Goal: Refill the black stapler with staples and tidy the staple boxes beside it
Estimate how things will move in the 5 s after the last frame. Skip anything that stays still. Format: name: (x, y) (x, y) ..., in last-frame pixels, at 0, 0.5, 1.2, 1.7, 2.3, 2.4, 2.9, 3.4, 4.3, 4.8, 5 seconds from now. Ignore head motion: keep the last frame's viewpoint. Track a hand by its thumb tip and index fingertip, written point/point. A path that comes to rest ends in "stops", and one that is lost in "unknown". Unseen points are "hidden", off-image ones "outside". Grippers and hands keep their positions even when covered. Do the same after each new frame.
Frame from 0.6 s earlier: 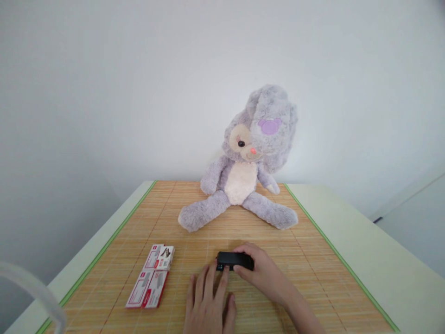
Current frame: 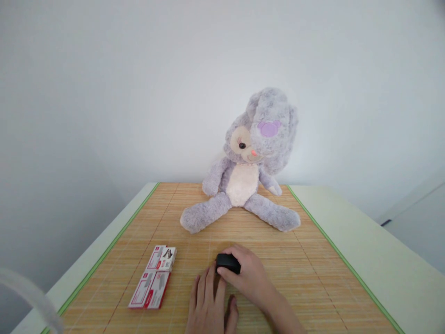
black stapler: (230, 264) (233, 260) (252, 263) stops
white and red staple box: (158, 289) (158, 289) (158, 289) (162, 289) (215, 292) (221, 298) (238, 296) (238, 297) (236, 298) (244, 299) (244, 299)
left hand: (225, 297)/(225, 273) (224, 296)/(228, 270) (220, 293)/(229, 267) (165, 306)/(167, 280) (208, 304)/(208, 280) (216, 310)/(217, 290) (223, 313)/(227, 289) (222, 312)/(225, 291) (223, 312)/(226, 292) (226, 315)/(231, 292) (235, 316)/(238, 293)
right hand: (222, 270)/(222, 259) (226, 264)/(226, 258) (286, 262)/(280, 247) (275, 299)/(264, 291) (258, 291)/(248, 283) (253, 291)/(245, 281) (257, 310)/(251, 278) (251, 302)/(244, 296) (255, 296)/(252, 300) (262, 310)/(251, 294) (255, 313)/(249, 307)

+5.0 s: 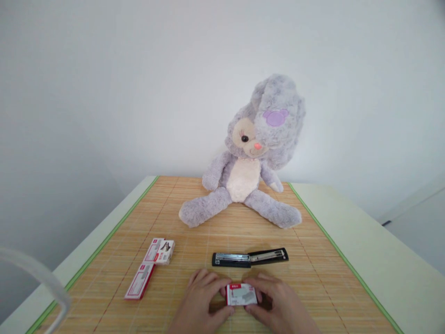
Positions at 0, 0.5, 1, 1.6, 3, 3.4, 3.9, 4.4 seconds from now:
black stapler: (250, 259) (250, 259) (250, 262) (253, 267) (253, 270) (233, 270) (229, 272) (245, 266)
left hand: (231, 311)/(236, 288) (214, 270)/(212, 262) (221, 276)/(223, 263) (224, 282)/(226, 267) (226, 283)/(227, 268) (226, 282)/(226, 269) (222, 282)/(226, 269) (219, 272)/(220, 248)
right hand: (252, 308)/(246, 302) (244, 302)/(235, 283) (239, 272)/(233, 271) (238, 274)/(234, 278) (269, 254)/(266, 250) (232, 269)/(234, 270) (225, 278)/(222, 269) (253, 272)/(255, 269)

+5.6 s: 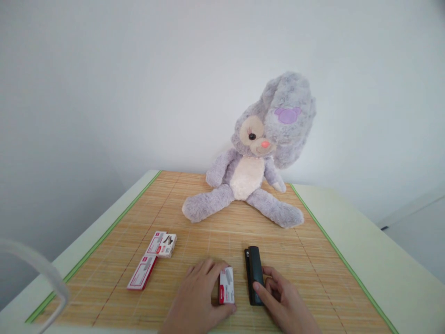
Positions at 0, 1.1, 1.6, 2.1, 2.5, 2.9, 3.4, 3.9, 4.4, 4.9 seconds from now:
white and red staple box: (227, 286) (240, 286) (240, 286) (240, 286) hidden hidden hidden hidden hidden hidden
pink-bordered staple box: (156, 243) (156, 243) (154, 240) (225, 271) (236, 283) (239, 285) (239, 284) (240, 284) (240, 284) hidden
pink-bordered staple box: (142, 271) (142, 271) (142, 271) (142, 271) (142, 271) (142, 271) (142, 271) (142, 271) (168, 273) (236, 279)
left hand: (229, 312)/(231, 272) (154, 243)/(145, 236) (161, 237)/(152, 233) (229, 273)/(221, 255) (239, 279)/(231, 263) (239, 279)/(235, 265) (239, 281)/(237, 272) (189, 275)/(185, 263) (177, 278)/(165, 272) (239, 285)/(233, 280)
right hand: (255, 281)/(253, 274) (268, 276)/(259, 268) (270, 278)/(261, 268) (258, 284)/(253, 270) stops

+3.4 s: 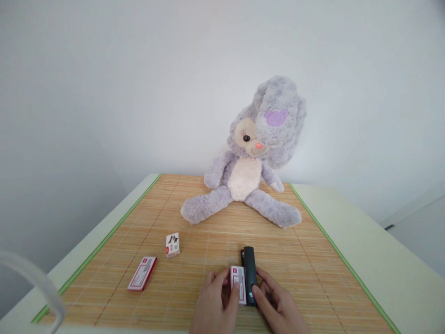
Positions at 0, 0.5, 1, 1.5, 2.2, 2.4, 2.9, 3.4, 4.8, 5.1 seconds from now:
pink-bordered staple box: (143, 273) (143, 273) (167, 274) (233, 279) (239, 283) stops
small white staple box with stapler picture: (172, 244) (172, 244) (172, 244) (172, 244) (172, 244) (172, 244) (172, 244) (185, 246) (236, 254) (237, 254)
left hand: (237, 281)/(235, 272) (187, 275)/(184, 264) (176, 278)/(165, 273) (237, 285)/(232, 280) (234, 282)/(238, 279) (236, 290)/(240, 279) (224, 288)/(219, 272) (184, 240)/(183, 242) (227, 255)/(225, 248) (241, 274)/(229, 254)
right hand: (255, 286)/(250, 269) (255, 286)/(250, 270) (255, 286)/(250, 269) (254, 286)/(249, 269) (254, 285)/(249, 270) (254, 285)/(248, 269) (255, 286)/(249, 269) (250, 311)/(253, 274) (249, 311)/(248, 277) (252, 311)/(247, 279)

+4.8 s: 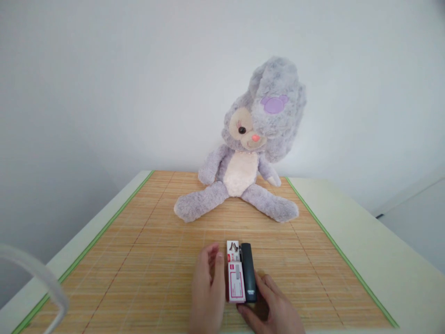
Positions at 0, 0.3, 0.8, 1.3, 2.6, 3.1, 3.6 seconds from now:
black stapler: (248, 272) (248, 271) (291, 262) (297, 260) (312, 257) stops
pink-bordered staple box: (236, 282) (236, 279) (280, 268) (285, 266) (301, 264) stops
small white staple box with stapler picture: (233, 251) (233, 251) (271, 244) (275, 242) (289, 240) stops
left hand: (223, 253)/(222, 246) (238, 271)/(225, 251) (285, 272)/(261, 244) (292, 271)/(267, 242) (287, 273)/(289, 241) (273, 270)/(277, 245) (226, 260)/(225, 236)
right hand: (246, 307)/(245, 273) (250, 308)/(244, 275) (294, 292)/(288, 286) (300, 288)/(298, 287) (309, 281)/(305, 274) (317, 281)/(314, 255) (248, 279)/(244, 254)

